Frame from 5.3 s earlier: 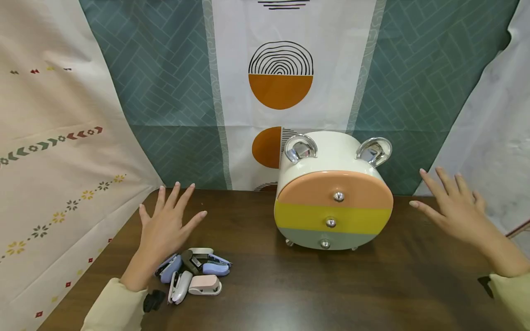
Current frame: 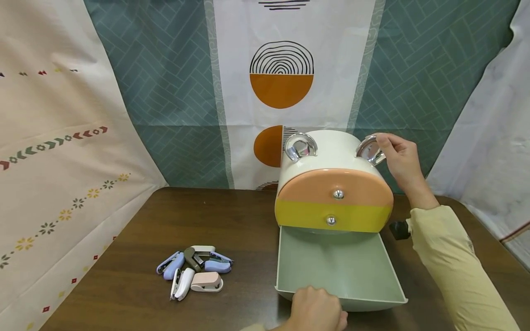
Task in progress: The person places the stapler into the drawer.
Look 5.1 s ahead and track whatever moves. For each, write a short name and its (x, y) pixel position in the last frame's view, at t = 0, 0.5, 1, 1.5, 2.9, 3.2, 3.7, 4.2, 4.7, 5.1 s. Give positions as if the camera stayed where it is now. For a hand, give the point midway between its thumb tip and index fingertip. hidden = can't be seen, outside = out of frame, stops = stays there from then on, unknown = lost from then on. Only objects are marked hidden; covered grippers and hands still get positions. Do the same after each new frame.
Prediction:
pink mini stapler: (207, 282) (207, 282) (207, 282) (207, 282) (218, 273) (238, 268) (277, 261) (306, 270) (321, 283) (324, 286)
left hand: (333, 317) (322, 325) (270, 299) (219, 277) (216, 274) (234, 267) (273, 260) (305, 272) (316, 284) (318, 289)

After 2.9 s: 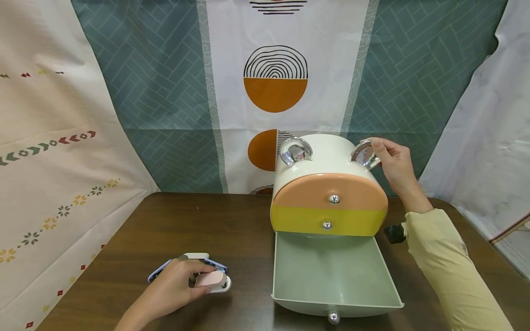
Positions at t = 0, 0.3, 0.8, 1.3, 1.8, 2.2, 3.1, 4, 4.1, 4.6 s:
pink mini stapler: (213, 281) (233, 275) (274, 268) (303, 275) (318, 288) (321, 291) stops
left hand: (211, 282) (229, 274) (269, 267) (302, 278) (313, 289) (315, 294) (315, 290) (254, 275) (241, 273) (213, 270)

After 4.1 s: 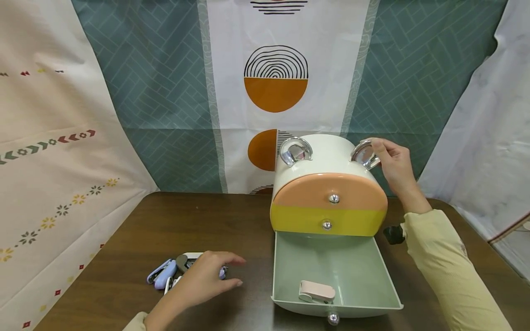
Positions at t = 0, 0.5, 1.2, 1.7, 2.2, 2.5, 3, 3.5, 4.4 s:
blue mini stapler: (223, 272) (223, 272) (214, 271) (224, 269) (253, 262) (271, 263) (292, 275) (295, 283) (318, 287)
left hand: (241, 273) (213, 269) (207, 271) (218, 269) (246, 262) (265, 264) (288, 276) (292, 285) (307, 292)

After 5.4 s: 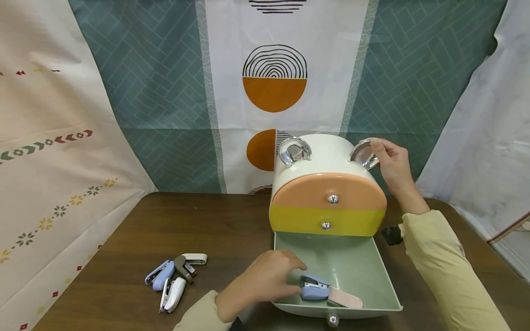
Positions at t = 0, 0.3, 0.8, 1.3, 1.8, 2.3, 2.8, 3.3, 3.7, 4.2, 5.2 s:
white mini stapler: (173, 293) (173, 293) (173, 293) (173, 293) (173, 292) (174, 291) (191, 278) (231, 264) (261, 263) (286, 275) (301, 291)
left hand: (300, 282) (271, 271) (206, 272) (173, 288) (169, 301) (163, 303) (186, 288) (227, 270) (255, 267) (281, 274) (285, 293)

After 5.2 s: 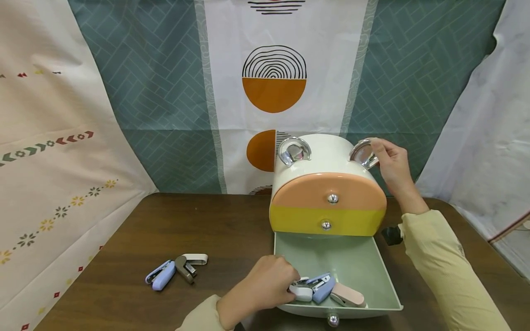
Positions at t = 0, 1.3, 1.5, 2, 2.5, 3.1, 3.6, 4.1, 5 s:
blue mini stapler: (161, 275) (161, 275) (161, 275) (161, 275) (161, 274) (161, 275) (165, 264) (196, 256) (270, 255)
left hand: (285, 293) (236, 265) (213, 262) (170, 268) (159, 279) (157, 279) (162, 267) (194, 258) (265, 259)

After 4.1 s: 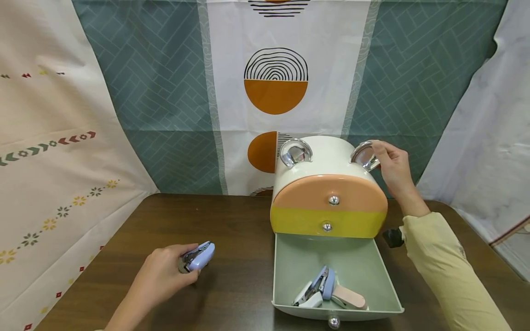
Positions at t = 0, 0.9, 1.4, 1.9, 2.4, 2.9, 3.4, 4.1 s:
blue mini stapler: (198, 257) (271, 257) (297, 265) (311, 272) stops
left hand: (195, 259) (266, 261) (293, 268) (300, 279) (301, 276) (301, 276) (304, 267) (226, 261)

